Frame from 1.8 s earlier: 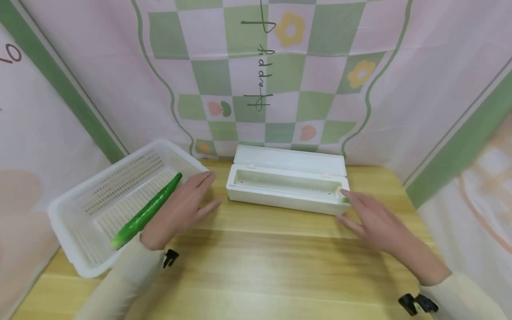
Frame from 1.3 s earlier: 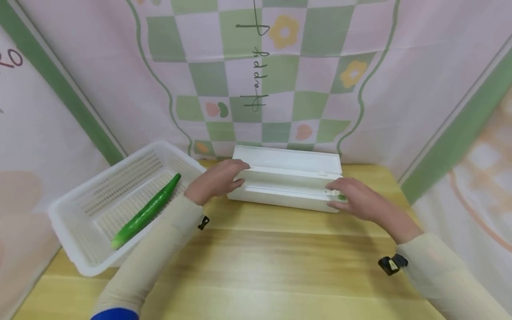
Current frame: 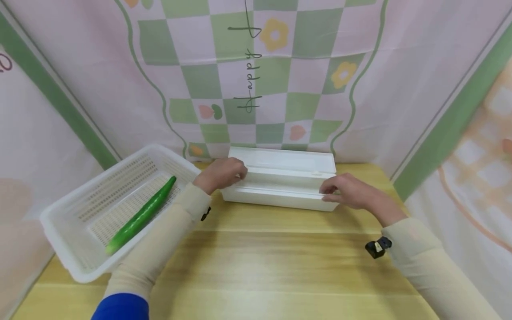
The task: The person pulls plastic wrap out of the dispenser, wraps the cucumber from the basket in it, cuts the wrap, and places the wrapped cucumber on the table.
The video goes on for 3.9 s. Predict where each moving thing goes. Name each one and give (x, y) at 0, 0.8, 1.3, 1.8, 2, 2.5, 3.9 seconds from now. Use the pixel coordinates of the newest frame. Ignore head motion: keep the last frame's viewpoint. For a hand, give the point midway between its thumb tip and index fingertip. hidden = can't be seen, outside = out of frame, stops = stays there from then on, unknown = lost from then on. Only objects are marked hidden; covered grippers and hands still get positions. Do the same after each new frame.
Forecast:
clear plastic wrap sheet: hidden (278, 182) (278, 182) (278, 180) (279, 179) (281, 177) (283, 170)
left hand: (250, 180) (241, 178) (243, 182) (241, 177) (241, 174) (242, 170) (237, 151)
right hand: (332, 199) (334, 189) (335, 187) (338, 182) (340, 180) (343, 178) (362, 159)

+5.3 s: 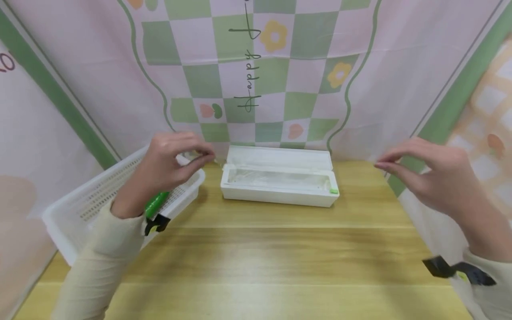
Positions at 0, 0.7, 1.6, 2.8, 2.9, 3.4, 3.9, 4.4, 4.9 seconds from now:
clear plastic wrap sheet: (288, 173) (282, 229) (277, 236) stops
left hand: (224, 158) (217, 256) (232, 275) (233, 232) (235, 217) (238, 188) (238, 188) (237, 186) (227, 174)
right hand: (391, 166) (371, 264) (337, 280) (339, 247) (341, 234) (350, 195) (343, 189) stops

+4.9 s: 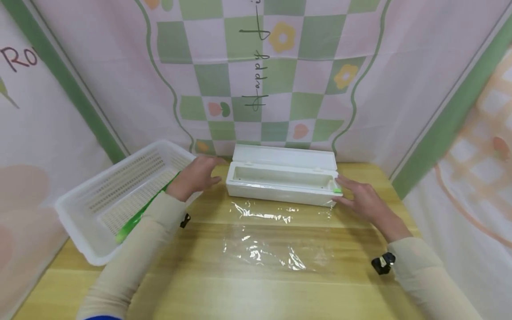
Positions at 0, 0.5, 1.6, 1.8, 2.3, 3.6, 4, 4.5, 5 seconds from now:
green cucumber: (146, 210) (146, 210) (146, 210) (155, 206) (154, 206) (138, 190) (138, 188) (147, 182) (181, 186)
left hand: (233, 172) (201, 166) (149, 211) (149, 222) (153, 223) (135, 199) (132, 196) (142, 191) (175, 192)

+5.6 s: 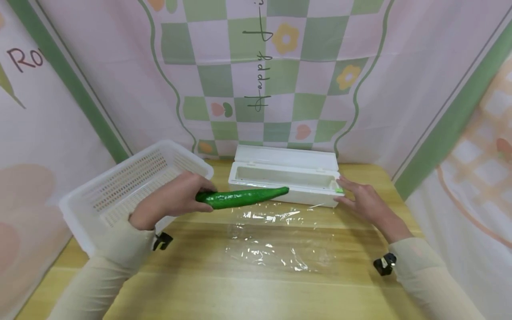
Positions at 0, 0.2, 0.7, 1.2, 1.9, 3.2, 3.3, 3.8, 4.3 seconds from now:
green cucumber: (236, 198) (247, 205) (271, 221) (287, 233) (290, 245) (288, 248) stops
left hand: (226, 205) (237, 211) (258, 224) (276, 234) (280, 245) (278, 247) (278, 247) (276, 246) (272, 240)

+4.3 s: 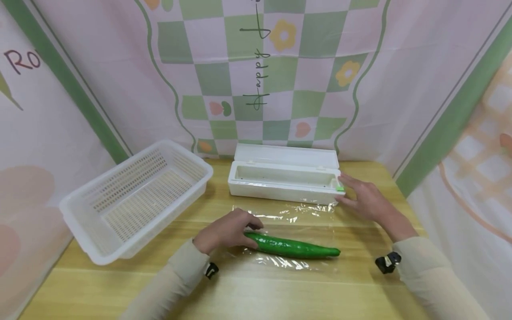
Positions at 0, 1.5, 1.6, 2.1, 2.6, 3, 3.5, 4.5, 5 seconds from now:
left hand: (272, 239) (243, 244) (244, 248) (245, 256) (248, 255) (248, 254) (246, 251) (247, 250) (249, 247)
right hand: (348, 187) (349, 242) (347, 252) (338, 277) (339, 272) (339, 269) (342, 269) (341, 268) (336, 256)

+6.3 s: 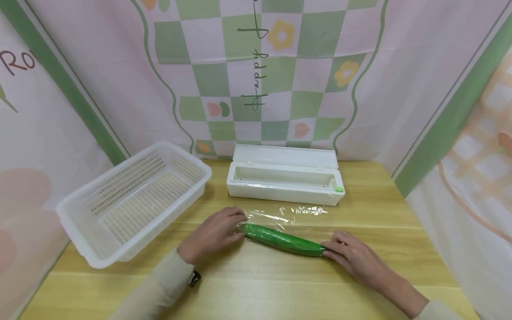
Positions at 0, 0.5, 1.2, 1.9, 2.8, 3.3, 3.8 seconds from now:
left hand: (257, 229) (261, 235) (261, 237) (263, 239) (263, 238) (273, 234) (281, 239)
right hand: (331, 250) (331, 250) (333, 245) (335, 234) (305, 244) (304, 242) (304, 240)

